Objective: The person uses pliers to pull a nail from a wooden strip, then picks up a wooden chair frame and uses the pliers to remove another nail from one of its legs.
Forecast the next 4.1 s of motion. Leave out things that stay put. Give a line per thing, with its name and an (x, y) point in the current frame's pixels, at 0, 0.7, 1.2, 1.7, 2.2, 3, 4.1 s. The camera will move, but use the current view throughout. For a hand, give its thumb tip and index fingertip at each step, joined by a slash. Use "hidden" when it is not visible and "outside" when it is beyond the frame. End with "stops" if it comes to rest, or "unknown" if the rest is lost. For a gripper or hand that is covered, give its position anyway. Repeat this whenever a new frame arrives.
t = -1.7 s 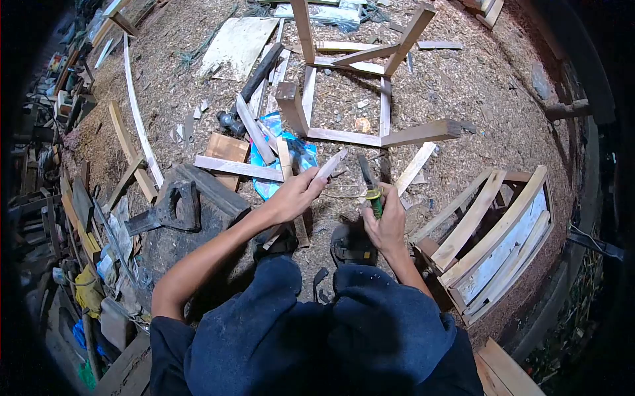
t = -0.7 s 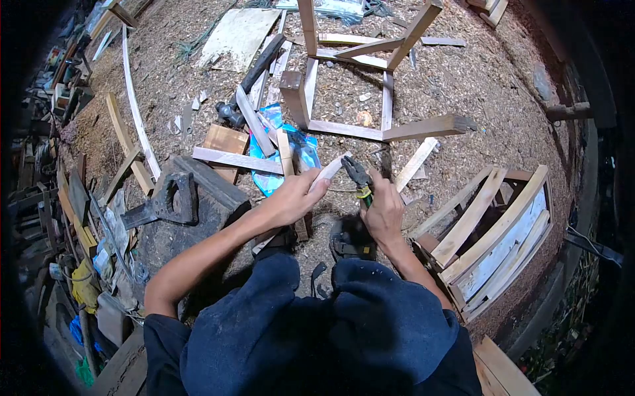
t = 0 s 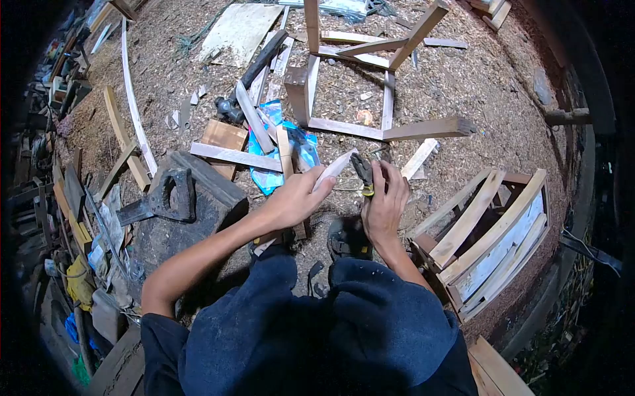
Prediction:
pliers with green and yellow handles: (365, 177) (354, 186) (360, 189) (358, 203) (355, 212) (370, 192) (370, 135)
short wooden strip with angled end: (313, 192) (306, 207) (306, 188) (306, 185) (302, 197) (305, 177) (334, 151)
left hand: (332, 178)/(323, 182) (326, 191)/(314, 193) (323, 180)/(314, 176) (319, 185)/(317, 176) (312, 202)/(312, 188) (315, 183)/(306, 165) (336, 165)/(330, 147)
right hand: (377, 194)/(375, 161) (370, 198)/(359, 169) (354, 203)/(354, 180) (355, 217)/(340, 199) (354, 232)/(340, 224) (359, 210)/(351, 191) (341, 148)/(353, 136)

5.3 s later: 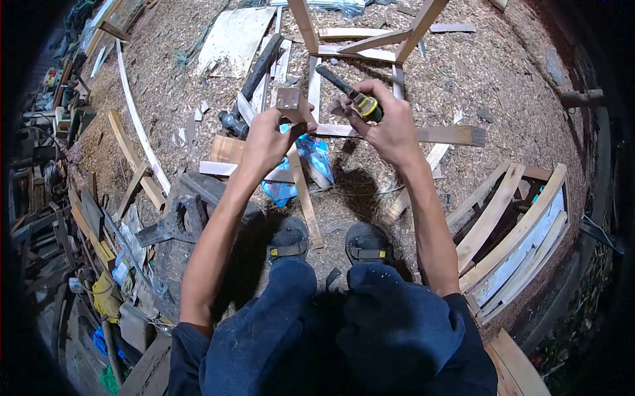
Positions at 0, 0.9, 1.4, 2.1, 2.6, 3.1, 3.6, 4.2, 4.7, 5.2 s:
pliers with green and yellow handles: (357, 98) (390, 92) (395, 92) (347, 110) (341, 110) (406, 133) (378, 131) (374, 128) stops
short wooden strip with angled end: (342, 109) (362, 115) (374, 115) (335, 128) (324, 121) (348, 129) (341, 126) (340, 126) (339, 124) (340, 120)
left hand: (313, 128)/(308, 111) (341, 168)/(335, 153) (351, 167)/(361, 145) (306, 136)/(275, 106) (316, 131)/(306, 109) (315, 128)/(309, 116) (315, 129)/(310, 116) (311, 133)/(312, 117) (315, 131)/(308, 116) (323, 126)/(315, 110)
right hand: (348, 115)/(352, 91) (366, 106)/(382, 89) (376, 108)/(392, 92) (326, 126)/(337, 107) (326, 123)/(336, 107) (385, 139)/(396, 131) (374, 140)/(382, 129) (376, 138)/(380, 125) (375, 139)/(380, 125) (382, 146)/(377, 125)

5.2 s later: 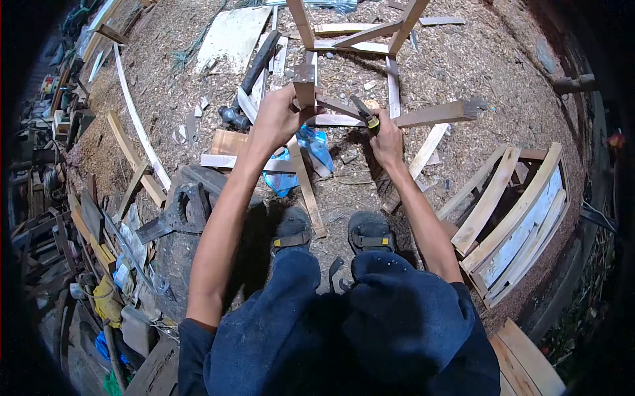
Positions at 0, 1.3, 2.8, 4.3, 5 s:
right hand: (379, 133)/(374, 112) (378, 131)/(370, 110) (365, 124)/(368, 109) (382, 130)/(383, 115) (364, 127)/(365, 110)

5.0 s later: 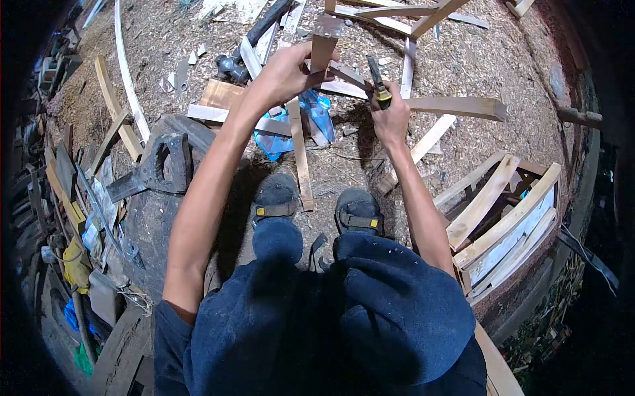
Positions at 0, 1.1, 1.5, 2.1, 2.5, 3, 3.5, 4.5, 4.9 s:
pliers with green and yellow handles: (380, 89) (380, 88) (363, 96) (354, 94) (394, 88) (355, 93) (379, 100) (372, 98) (395, 99)
short wooden strip with angled end: (348, 76) (349, 77) (349, 78) (362, 83) (355, 79) (361, 84) (357, 78) (360, 85) (366, 86)
left hand: (333, 78)/(333, 58) (325, 77)/(326, 65) (328, 76)/(330, 62) (327, 76)/(331, 63) (325, 75)/(329, 64) (314, 80)/(322, 62) (310, 71)/(315, 65) (320, 83)/(324, 71) (335, 85)/(332, 70)
right hand: (374, 101)/(379, 85) (373, 98)/(384, 83) (347, 114)/(369, 89) (336, 130)/(366, 88) (350, 107)/(391, 78) (330, 117)/(357, 101) (362, 101)/(373, 100) (349, 114)/(373, 104) (375, 115)/(401, 101)

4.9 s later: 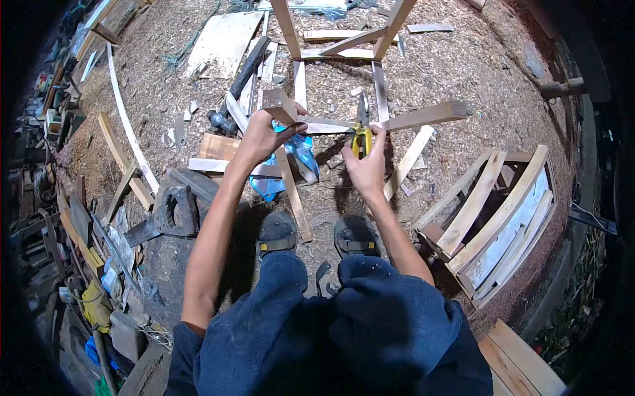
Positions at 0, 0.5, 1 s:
pliers with green and yellow handles: (362, 128) (317, 126) (328, 131)
left hand: (305, 128)/(301, 114) (297, 126)/(295, 107) (292, 124)/(294, 105)
right hand: (347, 146)/(369, 128) (306, 157)/(334, 127) (314, 148)/(314, 136)

